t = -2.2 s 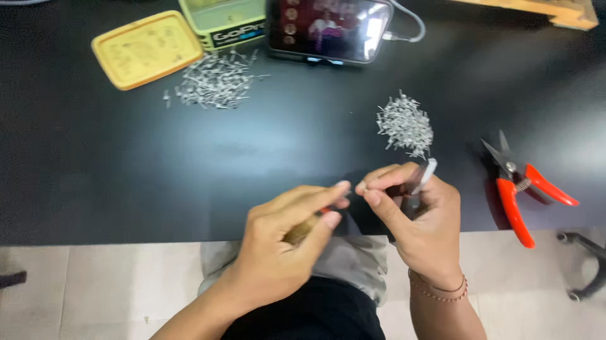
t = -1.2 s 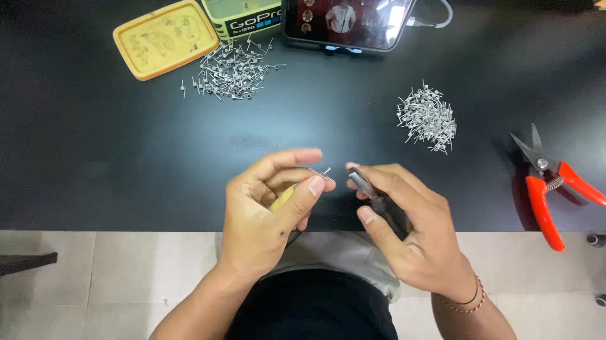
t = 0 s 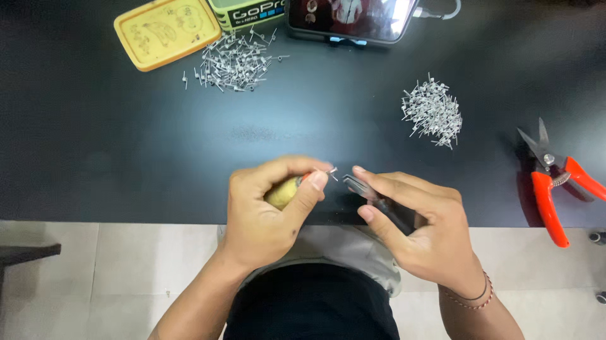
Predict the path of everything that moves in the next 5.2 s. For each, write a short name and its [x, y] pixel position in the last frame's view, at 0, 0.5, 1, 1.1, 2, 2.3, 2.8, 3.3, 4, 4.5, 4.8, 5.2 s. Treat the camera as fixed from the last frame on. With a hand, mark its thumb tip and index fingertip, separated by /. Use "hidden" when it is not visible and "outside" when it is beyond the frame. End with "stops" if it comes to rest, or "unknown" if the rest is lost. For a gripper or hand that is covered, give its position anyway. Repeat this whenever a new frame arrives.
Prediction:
wooden-handled awl with red collar: [286, 190] [288, 184] [286, 187] [294, 182] [291, 181] [314, 176] [309, 187] [304, 196] [300, 220] [279, 218] [246, 158] [248, 161]
black-handled pliers: [383, 203] [375, 196] [368, 193] [370, 190] [383, 195] [387, 197] [392, 197] [393, 201] [409, 215] [425, 201] [470, 162] [430, 161]
small metal torsion spring: [331, 173] [319, 157] [322, 154] [324, 147] [328, 158] [338, 158] [349, 161] [348, 171] [341, 234] [329, 193] hidden hidden
left hand: [322, 179]/[326, 181] [322, 180]/[323, 150] [319, 171]/[326, 157] [314, 161]/[321, 143] [328, 178]/[332, 161] [328, 171]/[331, 159] [342, 173]/[345, 164] [338, 184]/[348, 178] [333, 219]/[319, 183] [317, 210]/[292, 229] [262, 144]/[224, 85] [269, 146]/[254, 110]
right hand: [358, 209]/[354, 172] [349, 197]/[349, 165] [345, 197]/[344, 168] [348, 195]/[345, 165] [361, 199]/[351, 173] [368, 198]/[358, 171] [372, 201]/[360, 177] [372, 201]/[362, 179] [383, 219]/[381, 186] [399, 199]/[399, 173] [455, 157]/[457, 162] [414, 152]/[418, 156]

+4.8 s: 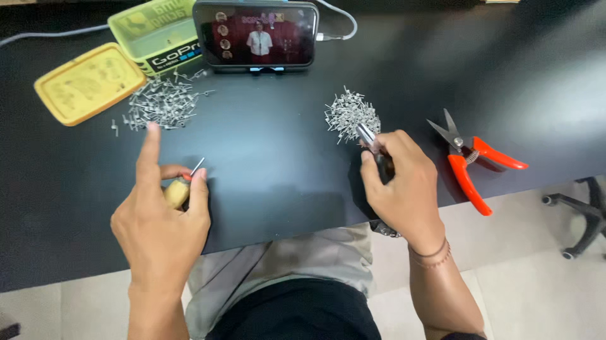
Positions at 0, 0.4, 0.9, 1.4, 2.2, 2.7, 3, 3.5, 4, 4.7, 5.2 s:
wooden-handled awl with red collar: [179, 190] [182, 193] [176, 196] [251, 223] [212, 218] [210, 224] [215, 218] [208, 217] [212, 214] [215, 200] [216, 205]
black-handled pliers: [381, 156] [351, 161] [339, 162] [335, 187] [299, 204] [296, 211] [299, 212] [304, 210] [297, 206] stops
small metal torsion spring: hidden [321, 154] [311, 159] [293, 181] [244, 186] [248, 193] [255, 191] [245, 190] [242, 180] [243, 170] [245, 175]
left hand: [196, 174]/[142, 127] [201, 175]/[178, 145] [196, 179]/[183, 156] [279, 210]/[283, 187] [238, 196]/[246, 190] [238, 201]/[245, 196] [250, 197]/[252, 220] [240, 196]/[239, 184] [244, 201]/[241, 181] [230, 179]/[219, 169] [241, 189]/[216, 172]
right hand: [368, 154]/[371, 158] [336, 156]/[340, 159] [333, 158]/[328, 159] [301, 180]/[298, 180] [284, 217]/[279, 193] [275, 216]/[268, 188] [280, 218]/[272, 190] [286, 217]/[278, 187] [276, 211]/[270, 183] [284, 209]/[274, 183] [282, 211]/[273, 186]

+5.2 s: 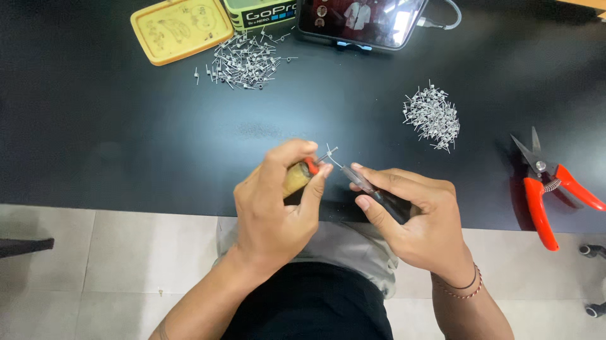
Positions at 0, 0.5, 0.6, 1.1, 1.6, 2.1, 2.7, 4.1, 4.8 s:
wooden-handled awl with red collar: [297, 177] [294, 184] [294, 186] [292, 191] [296, 194] [300, 197] [253, 154] [270, 172] [277, 176]
black-handled pliers: [377, 195] [380, 197] [379, 195] [383, 199] [382, 201] [382, 202] [420, 186] [403, 131] [431, 137]
small metal torsion spring: [329, 153] [333, 165] [331, 161] [339, 169] [340, 172] [340, 175] hidden hidden hidden
left hand: [324, 166]/[307, 143] [322, 177]/[335, 170] [331, 181]/[328, 162] [327, 180]/[341, 173] [328, 183]/[334, 170] [334, 182]/[338, 174] [282, 143]/[260, 91] [290, 163]/[288, 142] [299, 169]/[300, 150]
right hand: [356, 198]/[352, 170] [359, 200]/[353, 174] [360, 199]/[353, 174] [362, 200]/[356, 177] [362, 202]/[356, 178] [365, 205]/[358, 180] [399, 184]/[399, 170] [390, 129]/[398, 130] [418, 137]/[416, 127]

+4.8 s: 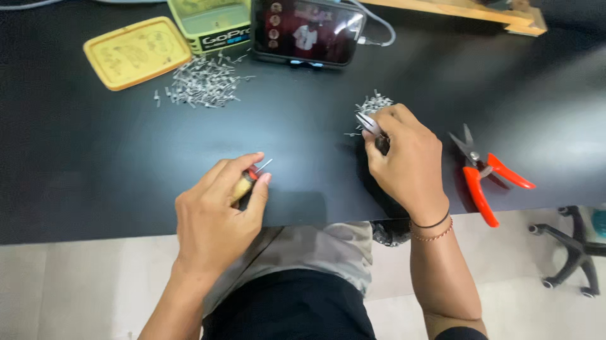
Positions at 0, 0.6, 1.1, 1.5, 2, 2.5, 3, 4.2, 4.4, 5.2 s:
wooden-handled awl with red collar: [243, 184] [257, 206] [278, 203] [245, 193] [247, 195] [254, 189] [245, 191] [256, 176] [264, 173] [258, 194]
black-handled pliers: [379, 138] [375, 165] [356, 182] [331, 180] [330, 190] [329, 192] [338, 194] [332, 188] [334, 188] [342, 193]
small metal torsion spring: [352, 134] [333, 154] [314, 174] [283, 166] [288, 166] [289, 163] [286, 166] [284, 151] [288, 152] [297, 170]
left hand: [264, 176]/[263, 158] [281, 189]/[284, 159] [307, 192]/[310, 170] [275, 173]/[282, 167] [276, 173]/[281, 167] [277, 161]/[273, 174] [275, 169]/[275, 155] [274, 158]/[268, 143] [276, 159]/[280, 149] [286, 179]/[288, 165]
right hand: [369, 138]/[366, 130] [342, 157]/[338, 157] [321, 175]/[321, 175] [316, 192]/[312, 169] [308, 192]/[304, 163] [310, 197]/[303, 168] [318, 197]/[314, 166] [316, 193]/[308, 167] [317, 193]/[309, 167] [325, 197]/[316, 174]

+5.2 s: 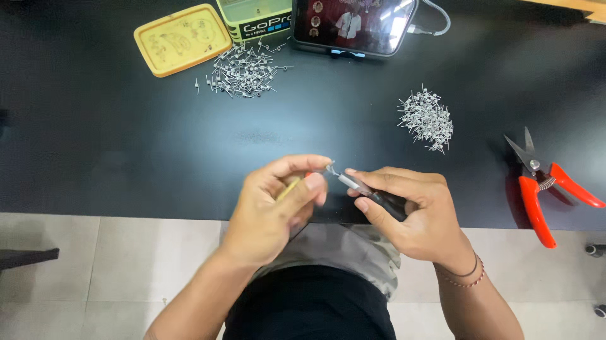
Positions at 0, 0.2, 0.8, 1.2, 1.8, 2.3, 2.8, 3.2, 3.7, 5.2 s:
wooden-handled awl with red collar: [289, 190] [293, 189] [298, 193] [301, 195] [280, 178] [257, 162] [273, 162] [286, 161] [288, 167] [321, 214]
black-handled pliers: [377, 196] [377, 195] [379, 198] [382, 198] [398, 194] [460, 164] [469, 159] [449, 107] [416, 117] [432, 187]
small metal torsion spring: [330, 167] [331, 165] [336, 171] [340, 170] [317, 138] [317, 102] hidden hidden hidden hidden
left hand: [318, 177]/[321, 162] [328, 185]/[333, 171] [325, 185]/[337, 175] [332, 177]/[337, 170] [306, 156]/[312, 145] [278, 147]/[256, 111] [309, 136]/[307, 127] [301, 157]/[304, 147] [295, 162]/[296, 156] [353, 202]/[367, 177]
right hand: [358, 198]/[350, 174] [358, 199]/[350, 174] [358, 199]/[349, 179] [364, 202]/[356, 179] [376, 197]/[372, 172] [455, 157]/[446, 159] [458, 151]/[446, 145] [443, 110]/[439, 89] [406, 125]/[405, 110] [388, 174]/[388, 176]

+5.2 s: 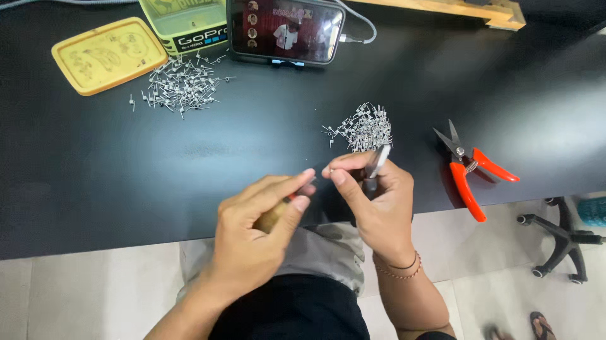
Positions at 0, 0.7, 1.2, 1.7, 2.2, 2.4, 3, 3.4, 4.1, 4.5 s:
wooden-handled awl with red collar: [273, 215] [249, 193] [245, 196] [249, 195] [249, 191] [252, 192] [254, 189] [246, 188] [251, 191] [263, 182]
black-handled pliers: [372, 177] [330, 190] [326, 194] [329, 193] [332, 192] [333, 192] [329, 194] [331, 196] [330, 192] [327, 188]
small metal torsion spring: [330, 170] [286, 166] [287, 169] [291, 168] [289, 164] [293, 166] [290, 167] [283, 162] [284, 161] [288, 156]
left hand: [302, 200]/[313, 174] [280, 176]/[285, 167] [279, 179]/[284, 168] [281, 177]/[289, 170] [280, 172]/[288, 165] [284, 174]/[291, 166] [277, 166]/[275, 173] [277, 168]/[281, 159] [284, 179]/[286, 160] [284, 170]/[283, 152]
right hand: [333, 169]/[333, 171] [318, 198]/[314, 177] [308, 198]/[305, 168] [309, 194]/[308, 167] [313, 196]/[309, 168] [312, 196]/[311, 169] [311, 199]/[307, 170] [310, 199]/[309, 172] [308, 194]/[308, 168] [309, 194]/[307, 167]

